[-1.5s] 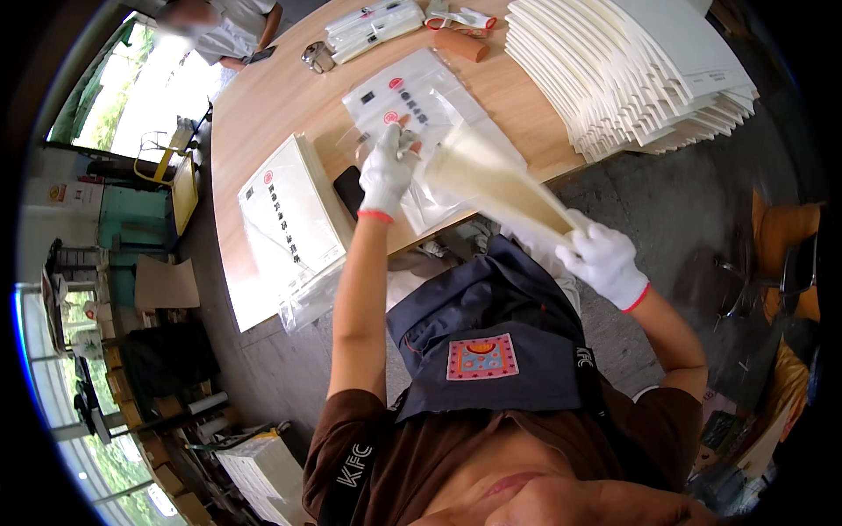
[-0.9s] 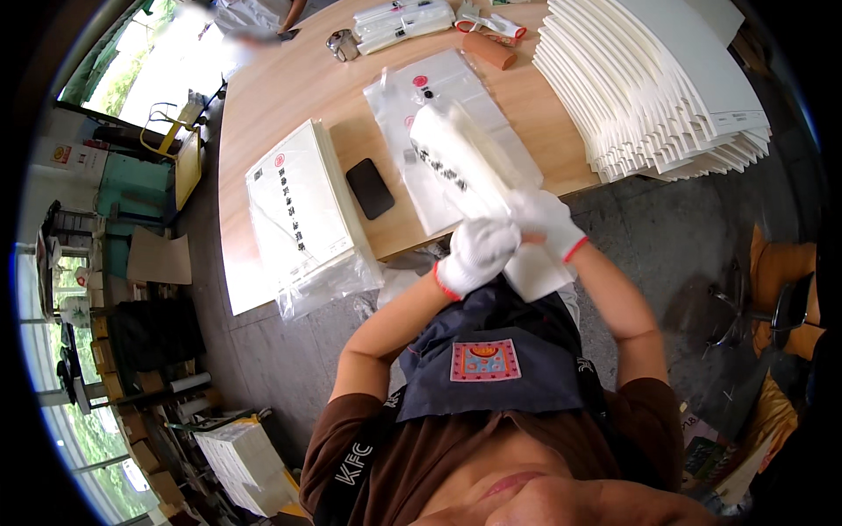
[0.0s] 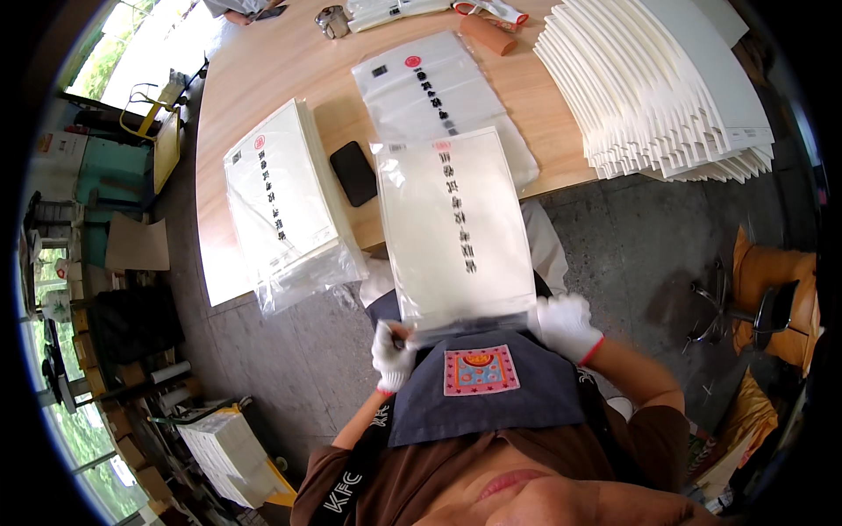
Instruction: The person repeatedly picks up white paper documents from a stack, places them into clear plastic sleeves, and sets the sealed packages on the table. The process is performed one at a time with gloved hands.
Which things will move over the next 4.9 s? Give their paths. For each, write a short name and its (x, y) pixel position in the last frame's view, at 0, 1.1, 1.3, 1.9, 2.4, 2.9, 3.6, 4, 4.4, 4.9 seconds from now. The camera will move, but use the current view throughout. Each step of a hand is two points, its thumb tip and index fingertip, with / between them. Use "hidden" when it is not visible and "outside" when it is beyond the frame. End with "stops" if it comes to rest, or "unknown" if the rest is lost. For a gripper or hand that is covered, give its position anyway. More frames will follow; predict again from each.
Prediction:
white paper document: (455, 230) (305, 187) (271, 189) stops
clear printed plastic sleeve: (455, 233) (313, 199) (275, 201) stops
left hand: (412, 327)/(402, 332) (282, 267)/(266, 253) (256, 269)/(246, 258) (313, 281)/(307, 241) (430, 513)/(455, 494) (680, 464)/(684, 428) outside/(489, 511) (522, 198)/(523, 191) (471, 187)/(468, 186) (467, 169)/(467, 171)
right hand: (532, 313)/(544, 314) (394, 219)/(398, 221) (322, 213)/(343, 212) (396, 277)/(401, 254) (530, 260)/(530, 247) (535, 290)/(533, 270) (494, 296)/(498, 284) (491, 292)/(498, 283) (483, 275)/(490, 270) (486, 242)/(483, 244)

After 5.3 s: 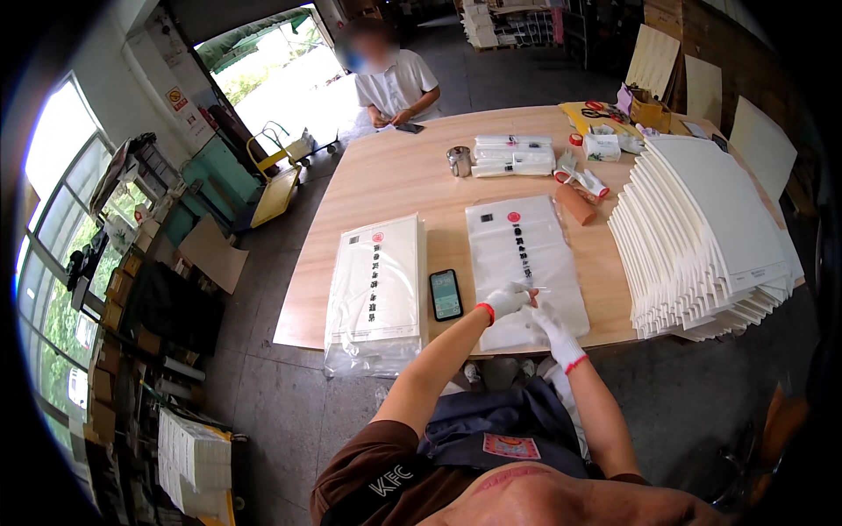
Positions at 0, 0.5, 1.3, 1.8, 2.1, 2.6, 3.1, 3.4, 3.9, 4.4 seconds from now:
white paper document: (726, 209) (726, 209) (726, 209) (729, 216) (721, 223) (644, 257) (613, 279) (539, 304) (550, 296) (503, 338)
clear printed plastic sleeve: (525, 268) (521, 280) (525, 292) (546, 289) (616, 321) (526, 313) (527, 292) (488, 279) (542, 270) (501, 323)
left hand: (535, 294)/(532, 300) (535, 282)/(542, 268) (558, 339)/(570, 325) (620, 292)/(635, 277) (687, 245)/(685, 255) (603, 277)/(607, 231) (509, 246)/(524, 234) (506, 284)/(530, 253) (579, 361)/(602, 354) (524, 401)/(529, 395)
right hand: (543, 311)/(538, 310) (573, 332)/(574, 346) (573, 353)/(573, 341) (733, 290)/(739, 271) (702, 304)/(710, 295) (670, 294)/(675, 265) (622, 329)/(629, 322) (577, 343)/(581, 330) (543, 321)/(544, 309) (559, 378)/(571, 374)

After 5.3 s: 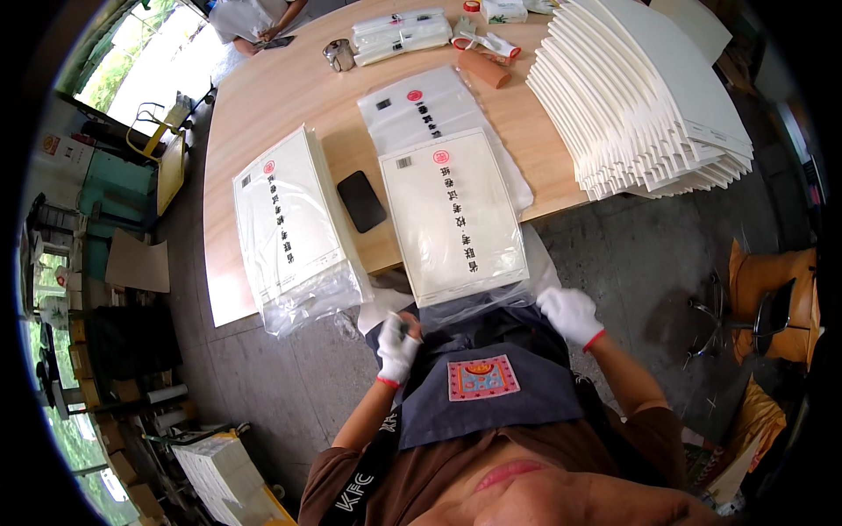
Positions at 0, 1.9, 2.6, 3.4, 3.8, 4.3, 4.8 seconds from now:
white paper document: (454, 218) (283, 214) stops
clear printed plastic sleeve: (457, 230) (287, 227) stops
white paper document: (691, 72) (691, 72) (691, 72) (691, 72) (691, 72) (684, 115) (626, 93)
clear printed plastic sleeve: (434, 118) (434, 118) (497, 118) (605, 179) (621, 208) (617, 212) (733, 221)
left hand: (414, 319)/(411, 316) (477, 211)/(465, 203) (466, 187)/(461, 186) (551, 272)/(573, 260) (520, 160)/(528, 147) (601, 83)/(608, 95) (554, 211)/(563, 147)
right hand: (546, 296)/(547, 301) (456, 289)/(452, 292) (489, 207)/(479, 212) (480, 204)/(487, 199) (643, 157)/(655, 143) (645, 181)/(663, 158) (588, 177)/(601, 139)

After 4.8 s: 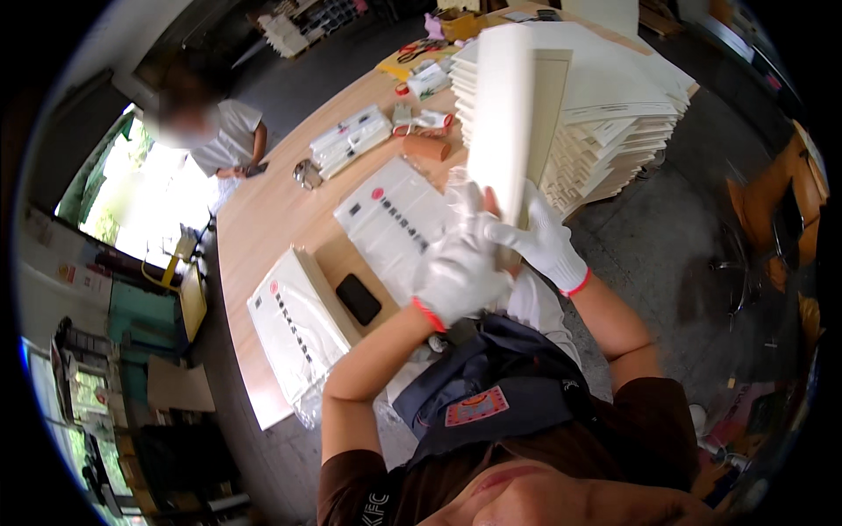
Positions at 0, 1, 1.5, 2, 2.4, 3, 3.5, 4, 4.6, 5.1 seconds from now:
white paper document: (516, 125) (476, 242) (462, 248) (442, 263) (442, 240) (435, 309) (439, 313) (429, 280) (273, 321) (294, 318)
clear printed plastic sleeve: (454, 237) (412, 257) (409, 252) (364, 265) (398, 225) (416, 288) (440, 317) (434, 291) (280, 331) (298, 328)
left hand: (498, 257)/(484, 200) (398, 248)/(406, 231) (364, 240)/(366, 223) (382, 255)/(389, 231) (470, 288)/(479, 270) (457, 353)/(458, 346) (450, 414)/(442, 418) (420, 372)/(417, 371) (268, 400)/(280, 397) (405, 375)/(406, 376)
right hand: (500, 219)/(508, 179) (518, 279)/(531, 266) (500, 268)/(505, 261) (470, 275)/(471, 265) (460, 254)/(449, 230) (504, 299)/(511, 289) (541, 369)/(549, 367) (522, 293)/(525, 295) (353, 333)/(367, 338) (427, 377)/(433, 377)

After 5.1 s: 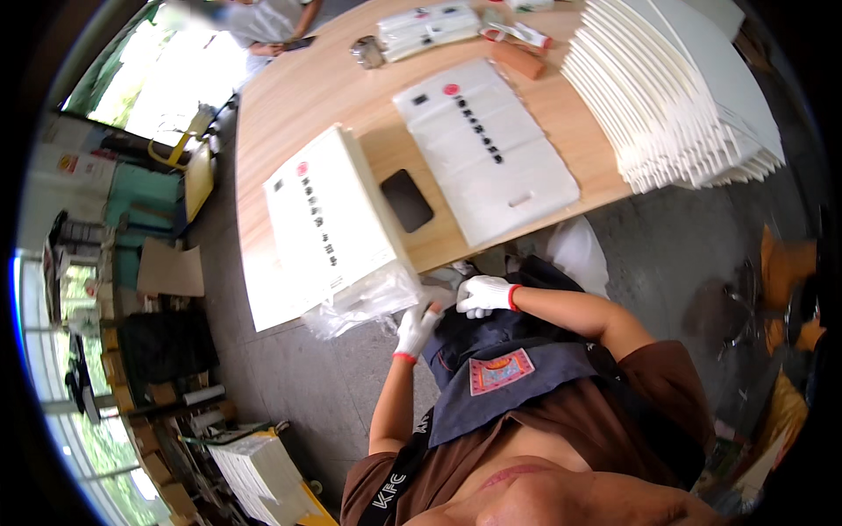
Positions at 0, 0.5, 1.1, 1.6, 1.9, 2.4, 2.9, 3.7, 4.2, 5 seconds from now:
white paper document: (724, 72) (724, 72) (724, 72) (724, 72) (724, 72) (721, 61) (651, 136) (537, 198) (510, 167) (509, 243)
clear printed plastic sleeve: (485, 149) (485, 149) (483, 150) (496, 159) (519, 171) (593, 172) (520, 217) (467, 187) (492, 156) (502, 229)
left hand: (432, 299)/(431, 299) (508, 194)/(505, 194) (484, 160)/(493, 154) (565, 193)/(586, 178) (584, 237)/(599, 220) (620, 125)/(619, 116) (564, 103)/(568, 103) (488, 170)/(505, 137) (578, 223)/(595, 197) (472, 330)/(463, 336)
right hand: (460, 307)/(465, 307) (518, 264)/(515, 270) (506, 170)/(499, 178) (519, 179)/(516, 172) (541, 212)/(544, 206) (714, 107)/(721, 99) (720, 192)/(740, 157) (594, 229)/(599, 221) (540, 216)/(537, 196) (584, 298)/(595, 300)

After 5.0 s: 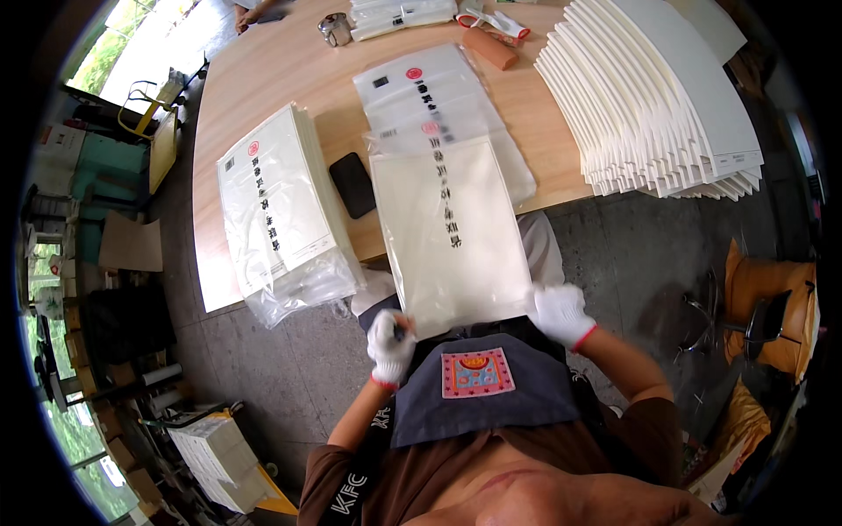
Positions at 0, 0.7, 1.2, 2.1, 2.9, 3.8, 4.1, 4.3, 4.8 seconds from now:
white paper document: (454, 237) (448, 192) (275, 184) (276, 203) stops
clear printed plastic sleeve: (449, 221) (451, 207) (281, 201) (280, 218) stops
white paper document: (697, 82) (697, 82) (697, 82) (697, 82) (697, 82) (697, 82) (702, 76) (668, 130) (620, 109)
clear printed plastic sleeve: (434, 108) (434, 108) (434, 108) (434, 108) (476, 164) (560, 195) (613, 207) (574, 209) (574, 204)
left hand: (413, 322)/(403, 327) (401, 292)/(393, 286) (249, 297)/(252, 287) (469, 197)/(464, 187) (432, 115)/(434, 99) (542, 143)/(546, 141) (624, 109)/(624, 109) (595, 92)/(598, 93) (564, 230)/(579, 174)
right hand: (531, 298)/(542, 301) (540, 259)/(542, 255) (366, 244)/(369, 252) (453, 269)/(449, 270) (508, 199)/(507, 210) (707, 172)/(718, 158) (714, 157)/(721, 153) (658, 225)/(683, 188) (598, 185)/(602, 172)

